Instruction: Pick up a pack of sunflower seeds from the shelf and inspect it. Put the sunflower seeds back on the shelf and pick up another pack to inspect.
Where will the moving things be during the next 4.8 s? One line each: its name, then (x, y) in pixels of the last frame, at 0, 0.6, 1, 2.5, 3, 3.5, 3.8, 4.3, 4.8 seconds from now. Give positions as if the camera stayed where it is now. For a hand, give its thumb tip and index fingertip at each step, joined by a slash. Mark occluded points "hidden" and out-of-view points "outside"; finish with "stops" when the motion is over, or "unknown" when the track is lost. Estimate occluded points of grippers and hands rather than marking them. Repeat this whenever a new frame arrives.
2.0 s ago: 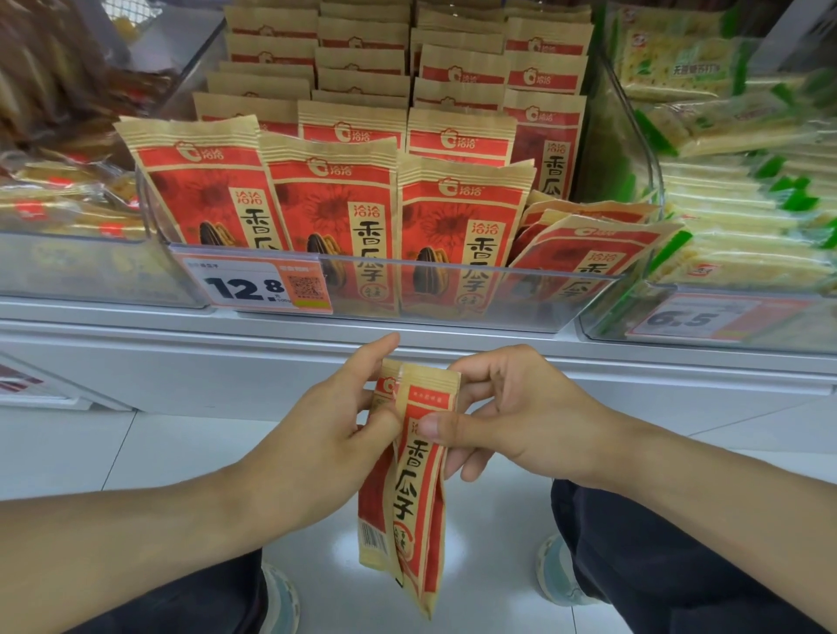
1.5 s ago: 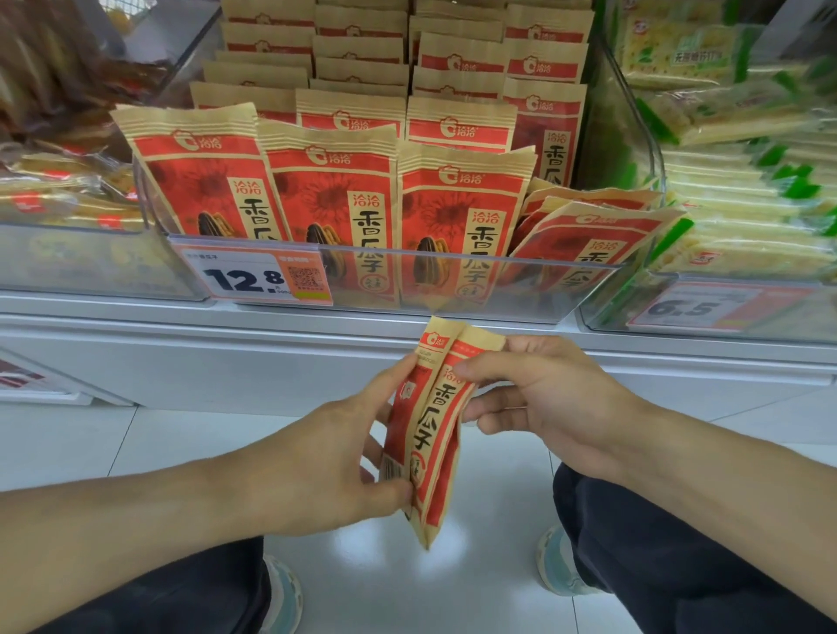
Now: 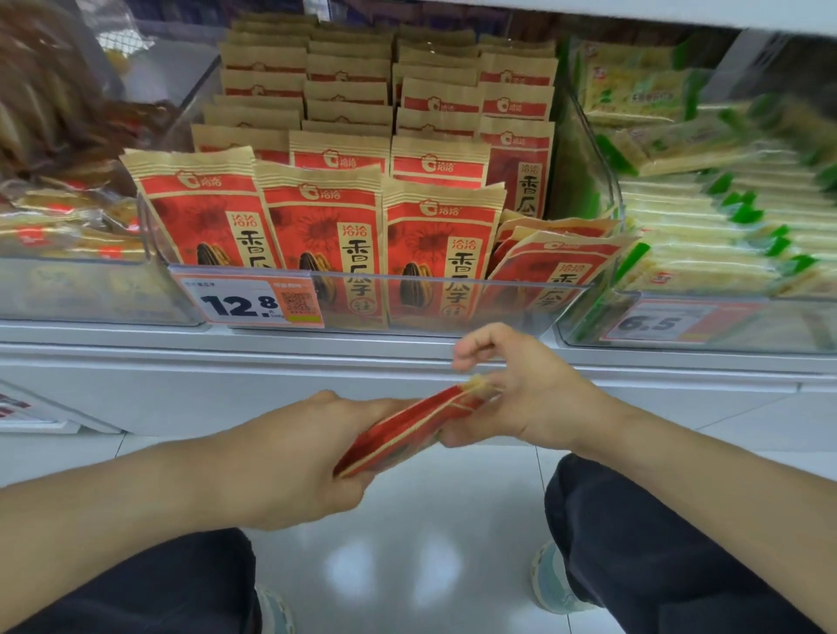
red and tan sunflower seed pack: (412, 429) (684, 176) (670, 113) hidden hidden hidden hidden hidden hidden
red and tan sunflower seed pack: (518, 173) (518, 173) (518, 173) (508, 163) (535, 166) (603, 124) (595, 122) (495, 231) (433, 312)
left hand: (390, 468)/(436, 442) (397, 283)/(422, 202) (545, 226)/(519, 210) (531, 219)/(521, 214) (529, 227)/(520, 192) (558, 87)/(566, 1) (486, 33)/outside outside/(487, 40) (373, 154)/(418, 199)
right hand: (445, 444)/(450, 362) (667, 218)/(688, 165) (682, 127)/(743, 74) (559, 130)/(552, 72) (579, 125)/(597, 112) (772, 0)/outside unknown

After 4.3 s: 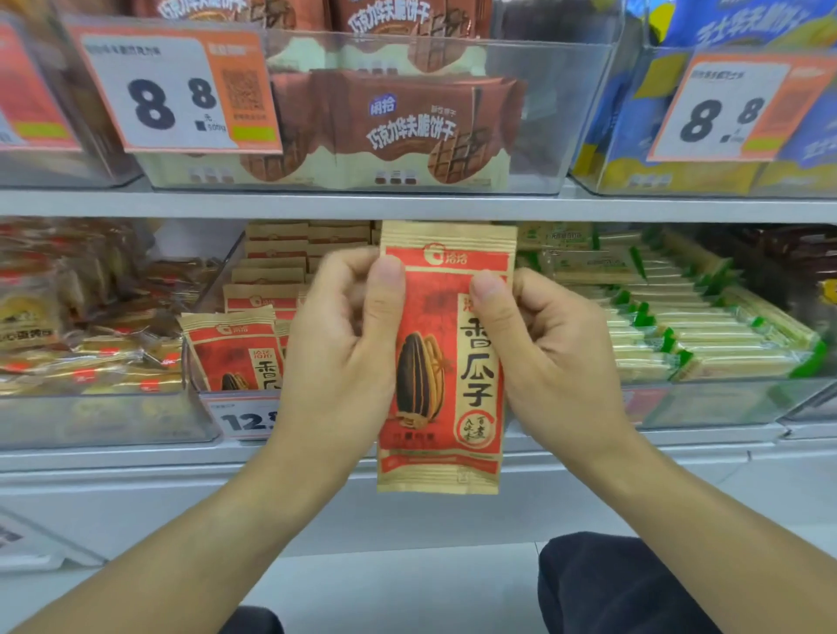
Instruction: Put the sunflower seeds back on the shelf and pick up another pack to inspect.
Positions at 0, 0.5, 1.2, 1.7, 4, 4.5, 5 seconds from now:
red and tan sunflower seed pack: (443, 357) (406, 417) (424, 335) (431, 374) (427, 435) (431, 373) (434, 385)
left hand: (397, 260)/(417, 267) (356, 314)/(389, 338) (401, 370)/(403, 330) (405, 353)/(422, 334) (421, 365)/(430, 304) (451, 404)/(440, 309) (425, 485)/(441, 330)
right hand: (481, 283)/(457, 314) (439, 345)/(416, 375) (462, 439)/(431, 318) (472, 360)/(457, 344) (439, 427)/(405, 368) (446, 454)/(427, 311) (457, 484)/(414, 323)

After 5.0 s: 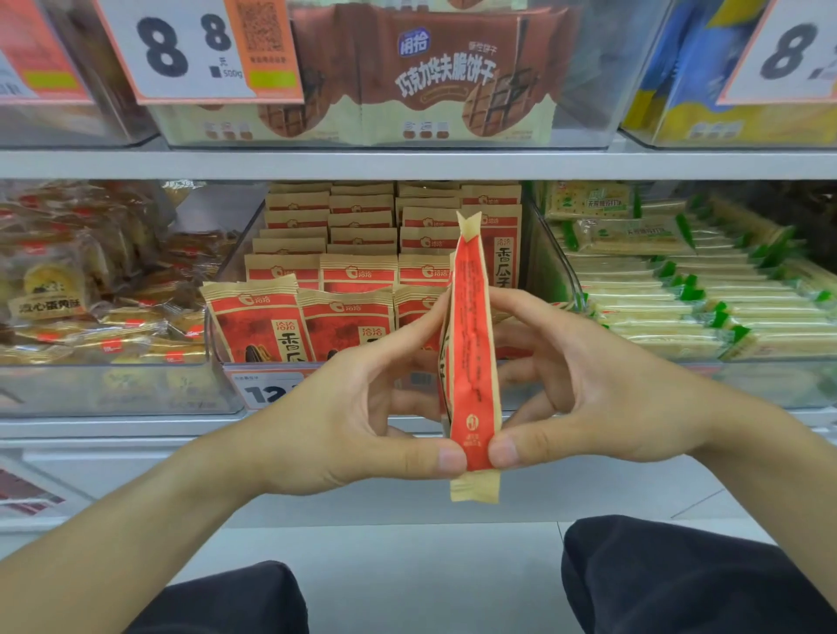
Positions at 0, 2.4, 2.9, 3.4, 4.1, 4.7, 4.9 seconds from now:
red and tan sunflower seed pack: (471, 356) (432, 440) (417, 394) (403, 352) (451, 304) (433, 320) (439, 339)
right hand: (493, 462)/(446, 290) (467, 343)/(468, 383) (436, 538)/(431, 453) (442, 484)/(415, 375) (490, 416)/(463, 333) (467, 379)/(470, 316) (483, 378)/(482, 331)

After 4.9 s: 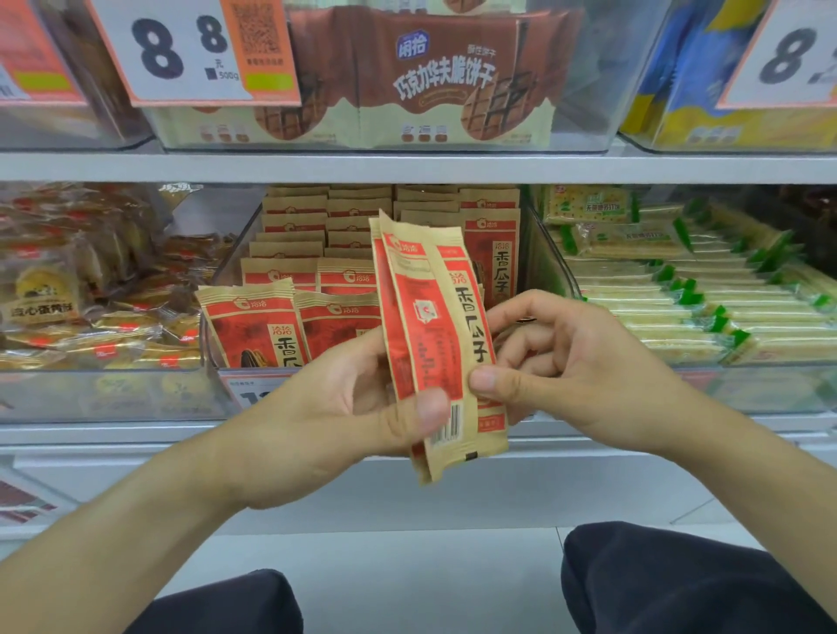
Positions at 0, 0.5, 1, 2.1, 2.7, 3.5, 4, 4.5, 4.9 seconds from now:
red and tan sunflower seed pack: (438, 344) (443, 368) (441, 421) (439, 449) (472, 382) (458, 375) (496, 354) (564, 243) (519, 288)
left hand: (457, 402)/(477, 340) (406, 342)/(449, 346) (381, 308)/(414, 315) (434, 347)/(421, 283) (486, 469)/(441, 279) (496, 457)/(459, 284) (490, 431)/(490, 373) (455, 344)/(461, 277) (472, 350)/(470, 282)
right hand: (482, 384)/(481, 336) (500, 332)/(492, 330) (487, 365)/(459, 361) (461, 391)/(450, 380) (506, 318)/(495, 331) (490, 360)/(469, 321) (514, 372)/(511, 335) (572, 263)/(566, 238) (529, 274)/(510, 275)

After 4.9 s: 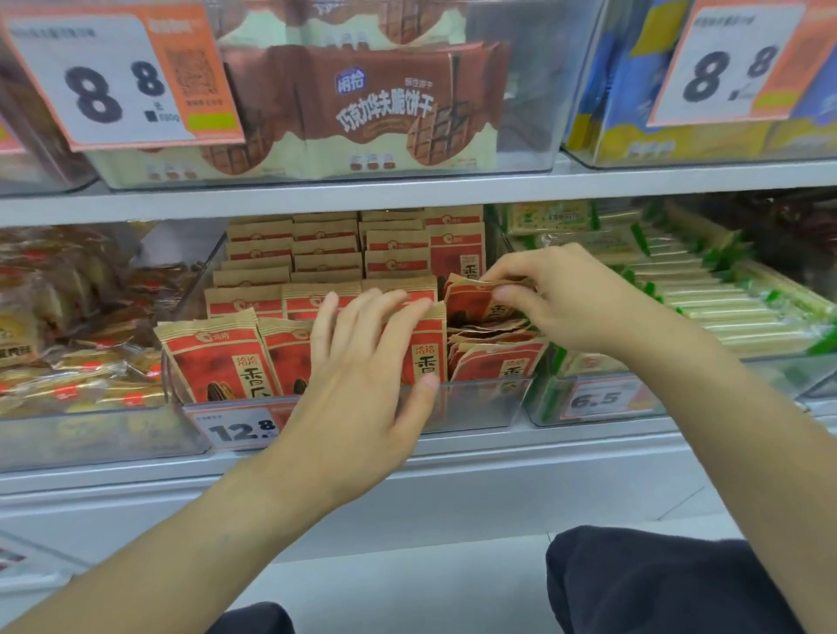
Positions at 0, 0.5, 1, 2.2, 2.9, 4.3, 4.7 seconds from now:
red and tan sunflower seed pack: (458, 254) (458, 254) (457, 258) (478, 311) (415, 419) (430, 334) (412, 371)
left hand: (435, 370)/(432, 301) (459, 380)/(455, 311) (448, 384)/(451, 317) (444, 293)/(458, 260) (368, 301)/(401, 328) (385, 305)/(414, 305) (402, 300)/(422, 263)
right hand: (492, 288)/(475, 289) (466, 250)/(466, 237) (490, 265)/(469, 246) (573, 203)/(589, 187) (452, 327)/(446, 327) (482, 301)/(500, 262) (445, 317)/(436, 306)

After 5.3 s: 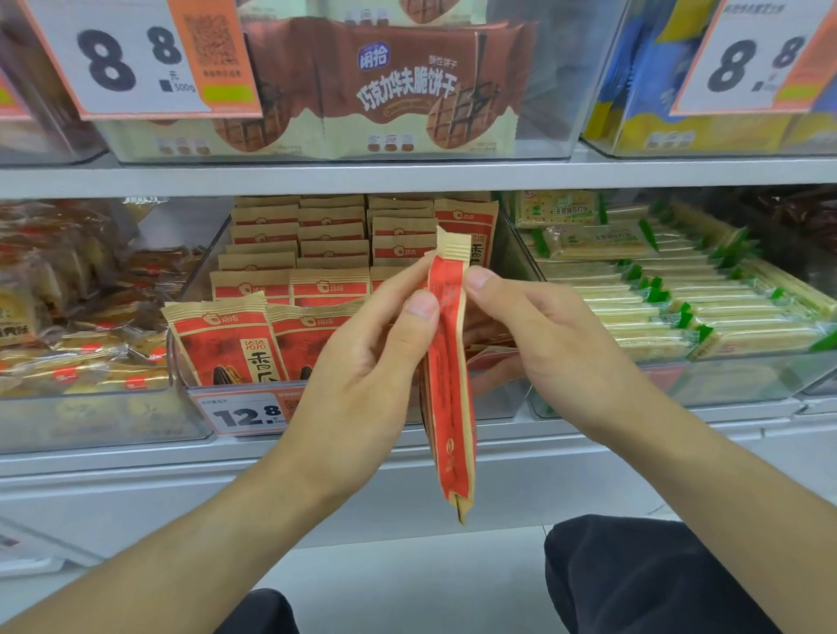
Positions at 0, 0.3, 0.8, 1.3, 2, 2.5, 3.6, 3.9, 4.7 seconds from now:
red and tan sunflower seed pack: (449, 373) (446, 374) (399, 338) (432, 296) (422, 305) (431, 310) (403, 336) (419, 347) (411, 409)
left hand: (428, 299)/(453, 254) (427, 302)/(464, 259) (356, 260)/(415, 269) (437, 381)/(420, 262) (449, 424)/(415, 251) (468, 416)/(399, 248) (437, 339)/(440, 292) (379, 316)/(435, 346) (417, 338)/(435, 305)
right hand: (469, 275)/(432, 328) (468, 280)/(432, 332) (436, 423)/(407, 309) (462, 377)/(436, 291) (463, 421)/(420, 298) (481, 409)/(419, 316) (439, 389)/(419, 305) (468, 303)/(492, 234) (444, 333)/(423, 329)

